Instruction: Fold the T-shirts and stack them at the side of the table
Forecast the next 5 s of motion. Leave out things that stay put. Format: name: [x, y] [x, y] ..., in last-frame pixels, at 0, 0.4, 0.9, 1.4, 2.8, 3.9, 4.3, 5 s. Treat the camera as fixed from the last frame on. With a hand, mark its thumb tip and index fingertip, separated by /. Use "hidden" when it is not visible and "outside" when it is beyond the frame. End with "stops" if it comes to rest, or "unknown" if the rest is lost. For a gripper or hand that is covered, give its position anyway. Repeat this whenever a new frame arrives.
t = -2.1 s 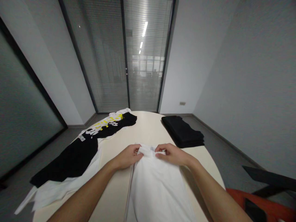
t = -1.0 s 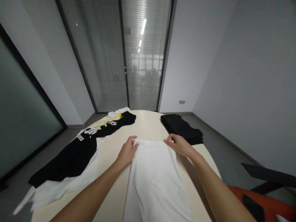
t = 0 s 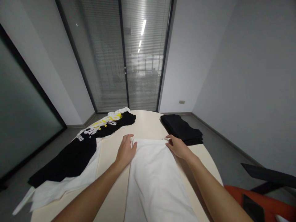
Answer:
white T-shirt: [156, 179] [156, 179] [155, 175] [152, 160] [148, 150] [148, 152] [150, 152] [148, 150]
left hand: [135, 142]/[134, 136] [137, 148]/[138, 142] [143, 158]/[142, 148] [134, 148]/[132, 142] [126, 159]/[124, 154] [132, 158]/[129, 155] [144, 170]/[144, 149] [137, 184]/[142, 159]
right hand: [167, 143]/[166, 138] [164, 143]/[165, 139] [159, 150]/[160, 146] [155, 140]/[157, 134] [165, 159]/[174, 161] [163, 159]/[176, 166] [161, 145]/[160, 138] [155, 184]/[154, 172]

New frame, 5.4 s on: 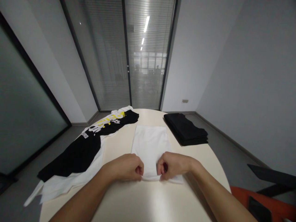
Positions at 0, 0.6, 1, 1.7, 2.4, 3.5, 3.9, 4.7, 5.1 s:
white T-shirt: [152, 152] [155, 170] [154, 169] [155, 169] [155, 169] [157, 180] [156, 181] [151, 148] [152, 148]
left hand: [139, 178]/[141, 179] [144, 151]/[146, 142] [137, 141]/[138, 136] [138, 139]/[139, 137] [136, 140]/[137, 133] [134, 187]/[138, 178] [134, 203]/[140, 189] [129, 158]/[141, 153] [136, 147]/[139, 145]
right hand: [163, 182]/[160, 178] [160, 147]/[157, 140] [163, 137]/[163, 131] [164, 137]/[163, 134] [167, 137]/[165, 128] [187, 187]/[170, 172] [187, 197]/[170, 182] [173, 156]/[161, 148] [170, 139]/[166, 134]

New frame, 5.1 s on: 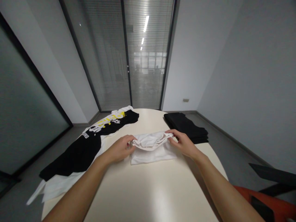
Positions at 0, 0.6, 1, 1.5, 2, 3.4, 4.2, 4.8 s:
left hand: [135, 146]/[139, 144] [130, 142]/[134, 133] [133, 141]/[135, 136] [133, 138]/[133, 135] [134, 138]/[134, 135] [146, 158]/[148, 143] [142, 149]/[141, 144] [152, 162]/[152, 146]
right hand: [170, 139]/[165, 133] [171, 138]/[166, 130] [168, 142]/[164, 135] [168, 136]/[165, 134] [166, 137]/[164, 133] [153, 153]/[150, 139] [164, 139]/[165, 142] [160, 142]/[165, 146]

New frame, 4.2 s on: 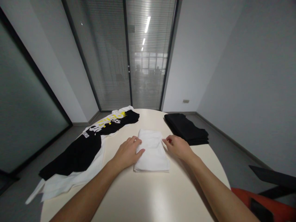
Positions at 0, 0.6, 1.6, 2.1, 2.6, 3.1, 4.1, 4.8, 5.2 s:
white T-shirt: [152, 152] [155, 153] [162, 147] [175, 128] [187, 122] [188, 123] hidden [186, 124] [187, 123]
left hand: [143, 150]/[142, 145] [153, 163]/[153, 146] [150, 152]/[146, 140] [150, 153]/[147, 143] [150, 152]/[148, 143] [150, 152]/[148, 143] [149, 153]/[148, 144] stops
right hand: [164, 140]/[166, 143] [160, 142]/[165, 147] [166, 134]/[162, 131] [174, 115]/[170, 113] [189, 111]/[187, 109] [171, 118]/[176, 116] unknown

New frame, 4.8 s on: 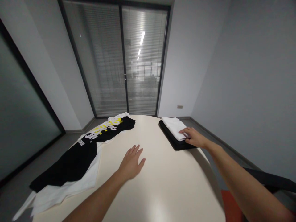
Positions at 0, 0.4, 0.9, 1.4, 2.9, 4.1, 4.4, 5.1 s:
black T-shirt with yellow and white print: [86, 147] [86, 147] [86, 147] [86, 147] [91, 145] [123, 138] [124, 138] [133, 138]
left hand: [144, 159]/[143, 150] [144, 159]/[143, 150] [143, 159]/[142, 150] [143, 158]/[142, 148] [107, 136]/[110, 131] [125, 143]/[124, 137] [125, 140]/[126, 135] [134, 151]/[135, 145]
right hand: [187, 140]/[180, 133] [188, 136]/[179, 133] [174, 122]/[174, 119] [162, 120]/[163, 120] [151, 144]/[152, 139] [143, 150]/[138, 140] [142, 151]/[137, 141] [152, 137]/[150, 138]

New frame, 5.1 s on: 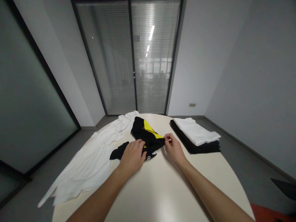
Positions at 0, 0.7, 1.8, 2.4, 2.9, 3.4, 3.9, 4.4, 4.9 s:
black T-shirt with yellow and white print: [144, 139] [144, 139] [147, 146] [148, 146] [150, 144] [150, 145] [150, 143] [151, 145] [153, 146]
left hand: [146, 153]/[147, 147] [145, 149]/[146, 148] [140, 150]/[138, 144] [141, 152]/[142, 151] [152, 162]/[151, 154] [150, 159]/[150, 150] [155, 165]/[154, 155] [149, 156]/[150, 153] [146, 149]/[145, 145]
right hand: [165, 139]/[163, 139] [159, 148]/[156, 147] [166, 151]/[162, 147] [172, 148]/[167, 145] [171, 148]/[167, 146] [170, 151]/[163, 145] [161, 162]/[156, 157] [169, 142]/[168, 142] [180, 132]/[181, 134]

